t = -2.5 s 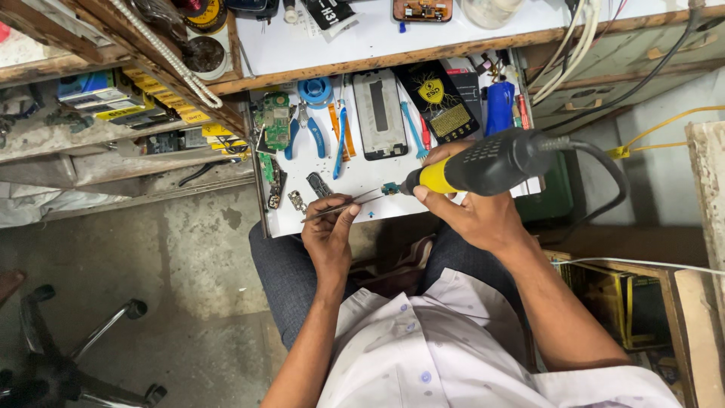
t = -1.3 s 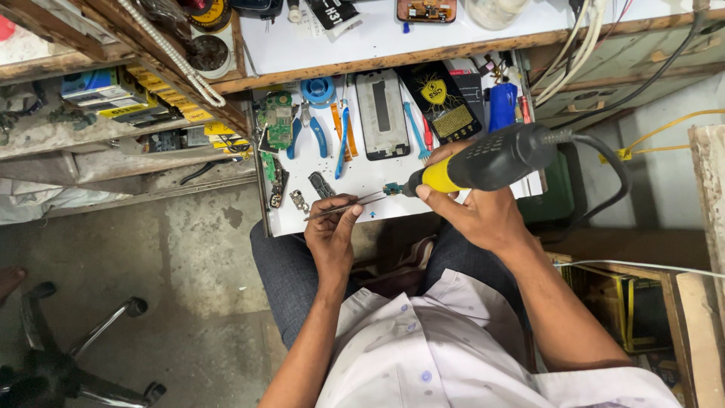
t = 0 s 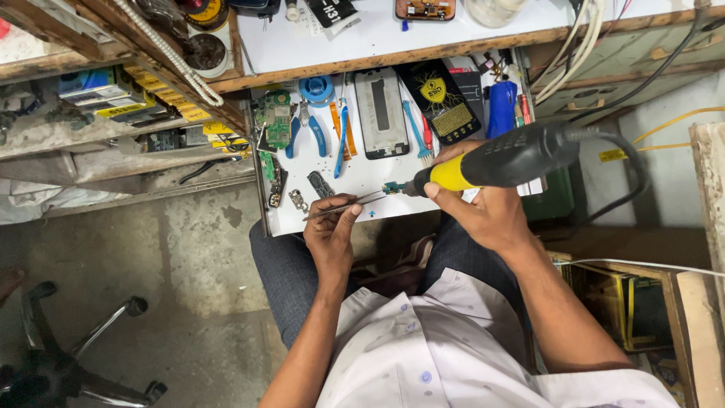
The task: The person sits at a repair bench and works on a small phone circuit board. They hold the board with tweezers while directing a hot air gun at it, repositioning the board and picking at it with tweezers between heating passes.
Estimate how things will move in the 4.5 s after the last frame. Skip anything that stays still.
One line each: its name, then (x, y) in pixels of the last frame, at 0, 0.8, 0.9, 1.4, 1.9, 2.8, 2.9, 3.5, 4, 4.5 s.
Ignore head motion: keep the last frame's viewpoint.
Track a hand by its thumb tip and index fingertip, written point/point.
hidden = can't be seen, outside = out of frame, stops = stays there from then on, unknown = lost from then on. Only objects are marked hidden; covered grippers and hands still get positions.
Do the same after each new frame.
black and yellow hot air gun: (489, 163) (484, 167) (487, 165) (481, 165) (488, 166) (512, 165) (511, 166) (504, 163) (514, 157) (512, 155)
right hand: (431, 190)/(444, 161) (428, 189)/(439, 165) (429, 189)/(441, 166) (424, 190)/(437, 163) (429, 187)/(444, 156) (447, 182)/(464, 160) (446, 183)/(464, 161) (441, 183)/(458, 163) (448, 177)/(460, 163) (447, 175)/(458, 161)

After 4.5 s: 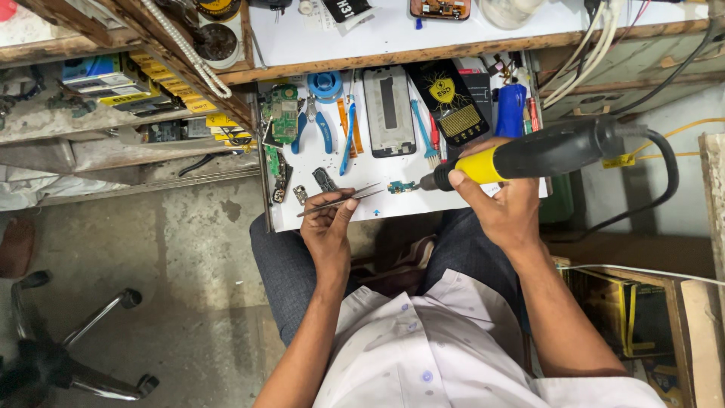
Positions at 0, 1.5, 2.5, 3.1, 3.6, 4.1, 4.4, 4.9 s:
black and yellow hot air gun: (520, 158) (511, 156) (509, 154) (498, 157) (497, 156) (515, 170) (597, 204) (593, 249)
metal tweezers: (340, 199) (341, 200) (341, 200) (341, 201) (341, 201) (341, 200) (339, 199) (358, 184)
left hand: (352, 202)/(339, 197) (353, 203)/(339, 196) (352, 202)/(339, 197) (353, 202)/(340, 197) (353, 204)/(339, 197) (353, 202)/(340, 197) (353, 201)/(338, 196) (365, 190)/(350, 181)
right hand: (453, 176)/(464, 162) (446, 175)/(460, 159) (443, 175)/(456, 159) (436, 178)/(450, 162) (438, 177)/(454, 163) (445, 183)/(463, 160) (547, 199)/(569, 179) (545, 255)/(557, 226)

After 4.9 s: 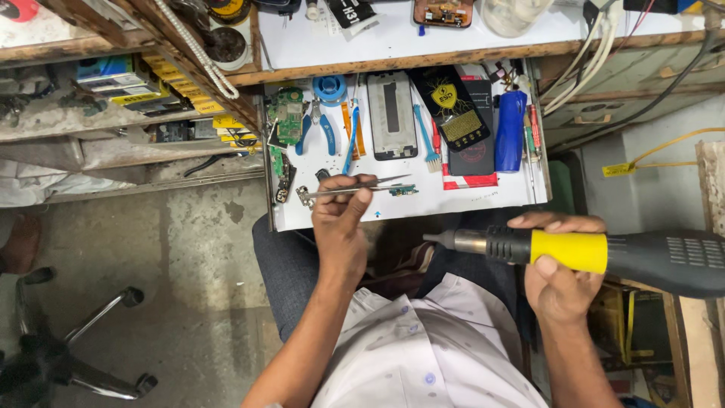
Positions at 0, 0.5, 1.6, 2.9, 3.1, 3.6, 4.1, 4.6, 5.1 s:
black and yellow hot air gun: (591, 254) (605, 249) (621, 233) (608, 232) (606, 231) (597, 231) (593, 229) stops
metal tweezers: (360, 187) (360, 185) (358, 201) (370, 196) (374, 188) (377, 195) (374, 197) (377, 198) (368, 204)
small teal phone circuit board: (403, 189) (403, 189) (403, 189) (403, 189) (396, 184) (398, 196) (399, 195) (399, 203) (401, 206)
left hand: (367, 193)/(353, 183) (372, 190)/(358, 181) (369, 205)/(359, 197) (382, 199)/(374, 190) (383, 194)/(375, 183) (391, 202)/(385, 191) (386, 204)/(381, 193) (394, 207)/(387, 198) (384, 210)/(377, 200)
right hand: (544, 259)/(556, 231) (570, 251)/(580, 222) (577, 220)/(600, 205) (567, 221)/(587, 207) (565, 222)/(584, 206) (553, 221)/(575, 203) (549, 219)/(568, 203) stops

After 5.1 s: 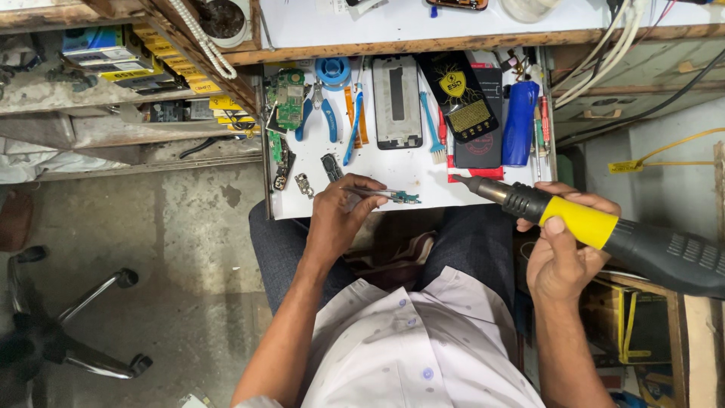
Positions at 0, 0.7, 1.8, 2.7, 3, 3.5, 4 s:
black and yellow hot air gun: (599, 228) (582, 232) (527, 203) (518, 199) stops
right hand: (554, 217)/(574, 201) (526, 224)/(553, 200) (459, 205)/(481, 182) (453, 204)/(468, 185) (451, 201)/(468, 182) stops

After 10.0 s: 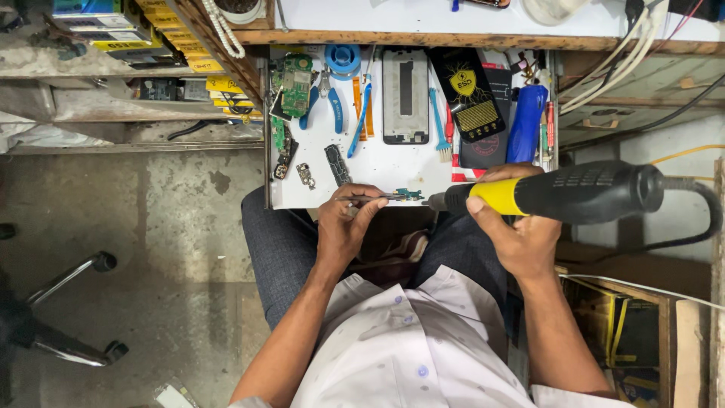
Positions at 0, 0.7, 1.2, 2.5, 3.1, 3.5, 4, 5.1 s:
black and yellow hot air gun: (544, 195) (546, 193) (544, 193) (553, 167) (553, 167) (562, 169) (573, 165) (546, 166)
right hand: (472, 201)/(493, 180) (474, 195)/(494, 177) (472, 195)/(492, 175) (483, 176)/(501, 157) (485, 173)/(505, 154) (491, 177)/(512, 160) (502, 175)/(518, 156) (475, 177)/(494, 158)

